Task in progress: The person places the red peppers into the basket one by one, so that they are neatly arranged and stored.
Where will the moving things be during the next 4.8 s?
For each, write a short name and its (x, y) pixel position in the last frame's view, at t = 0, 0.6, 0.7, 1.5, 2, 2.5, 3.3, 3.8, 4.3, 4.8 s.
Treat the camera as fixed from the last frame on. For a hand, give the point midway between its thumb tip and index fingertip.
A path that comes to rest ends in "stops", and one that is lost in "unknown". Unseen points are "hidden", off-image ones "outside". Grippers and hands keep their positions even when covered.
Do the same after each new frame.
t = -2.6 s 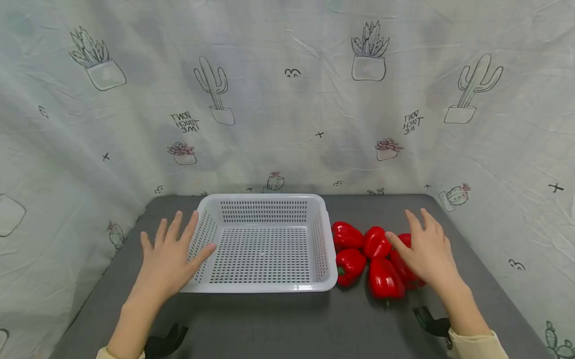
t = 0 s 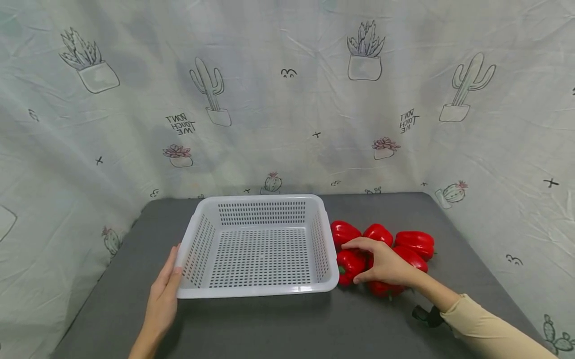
red bell pepper: (350, 266) (351, 260) (351, 258) (352, 227) (282, 200) (237, 207) (225, 228) stops
right hand: (346, 265) (351, 258) (351, 257) (357, 223) (285, 197) (236, 201) (222, 224) stops

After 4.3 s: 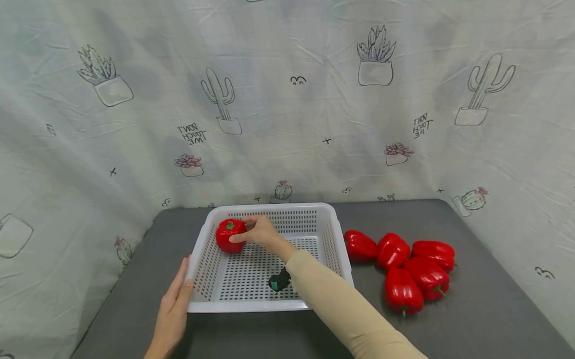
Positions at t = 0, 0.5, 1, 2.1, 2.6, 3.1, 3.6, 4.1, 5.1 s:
red bell pepper: (403, 291) (403, 291) (403, 291) (403, 291) (403, 291) (403, 291) (403, 291) (394, 289) (391, 290)
right hand: (231, 231) (231, 231) (235, 235) (378, 235) (400, 250) (409, 263) (413, 278) (399, 278) (390, 285)

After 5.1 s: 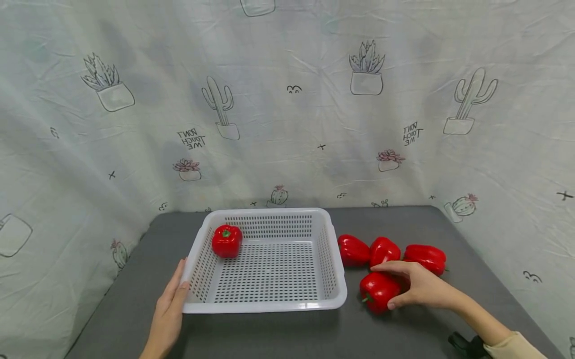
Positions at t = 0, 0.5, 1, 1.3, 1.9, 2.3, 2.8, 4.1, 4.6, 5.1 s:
red bell pepper: (381, 292) (379, 293) (377, 293) (377, 295) (379, 293) (378, 281) (378, 271) (320, 222) (276, 217) (256, 224)
right hand: (380, 288) (378, 289) (375, 289) (375, 290) (374, 291) (375, 279) (377, 268) (323, 214) (274, 208) (251, 215)

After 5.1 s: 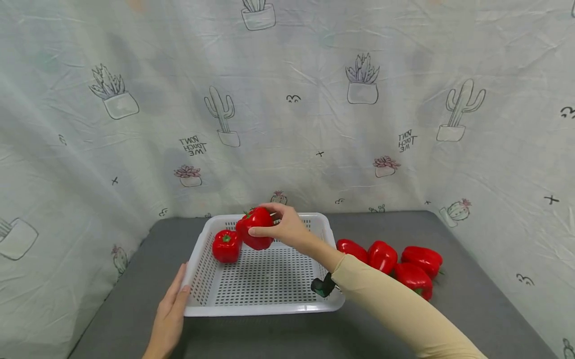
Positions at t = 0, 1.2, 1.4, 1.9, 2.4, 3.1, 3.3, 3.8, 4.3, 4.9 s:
red bell pepper: (256, 228) (254, 239) stops
right hand: (251, 220) (250, 237) (250, 239) (256, 240) (254, 239) (256, 239) (256, 239) (261, 241) (314, 229) (356, 242)

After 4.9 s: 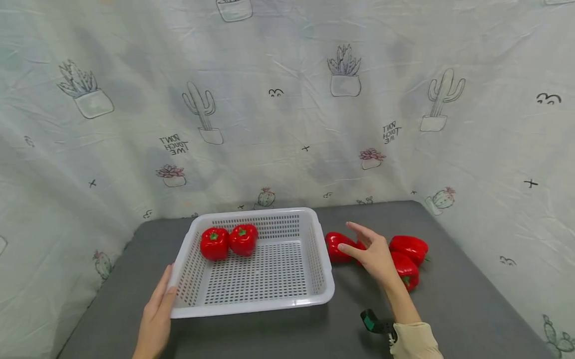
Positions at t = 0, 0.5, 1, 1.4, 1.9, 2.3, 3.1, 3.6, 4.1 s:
red bell pepper: (340, 247) (340, 247) (337, 246) (337, 247) (338, 241) (342, 235) (346, 226) (346, 220) (341, 219)
right hand: (343, 236) (331, 240) (331, 243) (330, 245) (334, 239) (341, 229) (350, 217) (351, 212) (347, 210)

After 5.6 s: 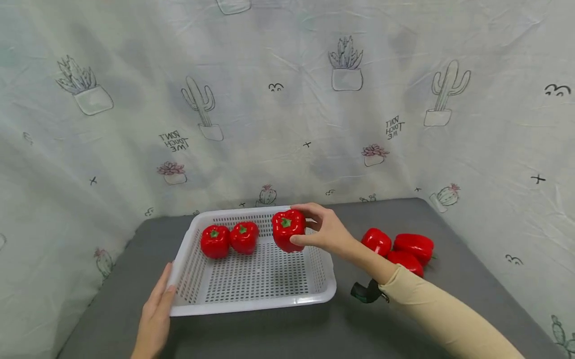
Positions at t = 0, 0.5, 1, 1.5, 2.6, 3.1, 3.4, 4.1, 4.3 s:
red bell pepper: (289, 230) (275, 232) (272, 235) stops
right hand: (289, 225) (274, 225) (270, 229) (268, 232) (268, 230) (273, 216) (297, 203) (363, 212) (371, 219)

